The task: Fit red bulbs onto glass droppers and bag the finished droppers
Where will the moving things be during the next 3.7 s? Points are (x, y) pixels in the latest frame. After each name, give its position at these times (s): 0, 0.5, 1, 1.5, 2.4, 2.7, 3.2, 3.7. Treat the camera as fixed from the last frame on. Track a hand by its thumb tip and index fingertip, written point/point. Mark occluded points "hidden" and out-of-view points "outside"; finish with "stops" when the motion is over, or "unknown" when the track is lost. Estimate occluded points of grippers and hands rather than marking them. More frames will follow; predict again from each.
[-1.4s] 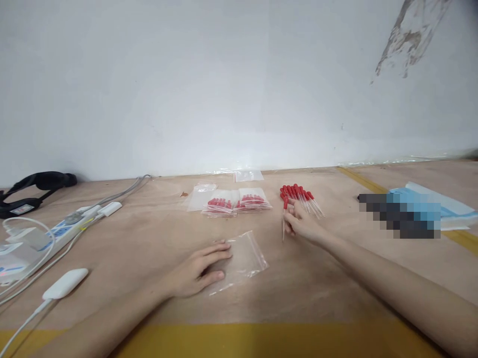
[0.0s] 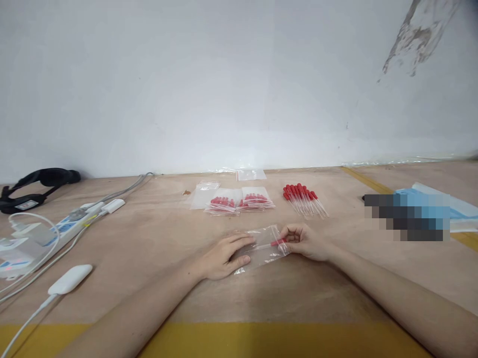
glass dropper with red bulb: (269, 245) (265, 250) (264, 253) (267, 248) stops
glass dropper with red bulb: hidden hidden hidden hidden hidden (298, 189) (300, 220) (278, 238)
right hand: (280, 248)/(280, 244) (282, 251)/(280, 246) (282, 248)/(288, 253) (279, 240)/(285, 244) (287, 197)/(290, 199) (295, 194)/(299, 195) (298, 214)/(304, 210) (291, 239)/(290, 234)

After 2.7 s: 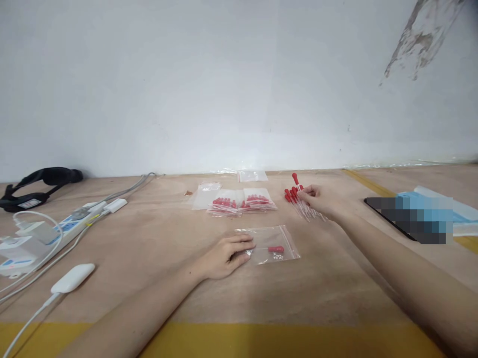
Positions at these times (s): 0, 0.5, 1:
glass dropper with red bulb: (300, 191) (302, 222) (280, 240)
right hand: (297, 195)/(301, 196) (300, 216)/(306, 212) (294, 241)/(292, 235)

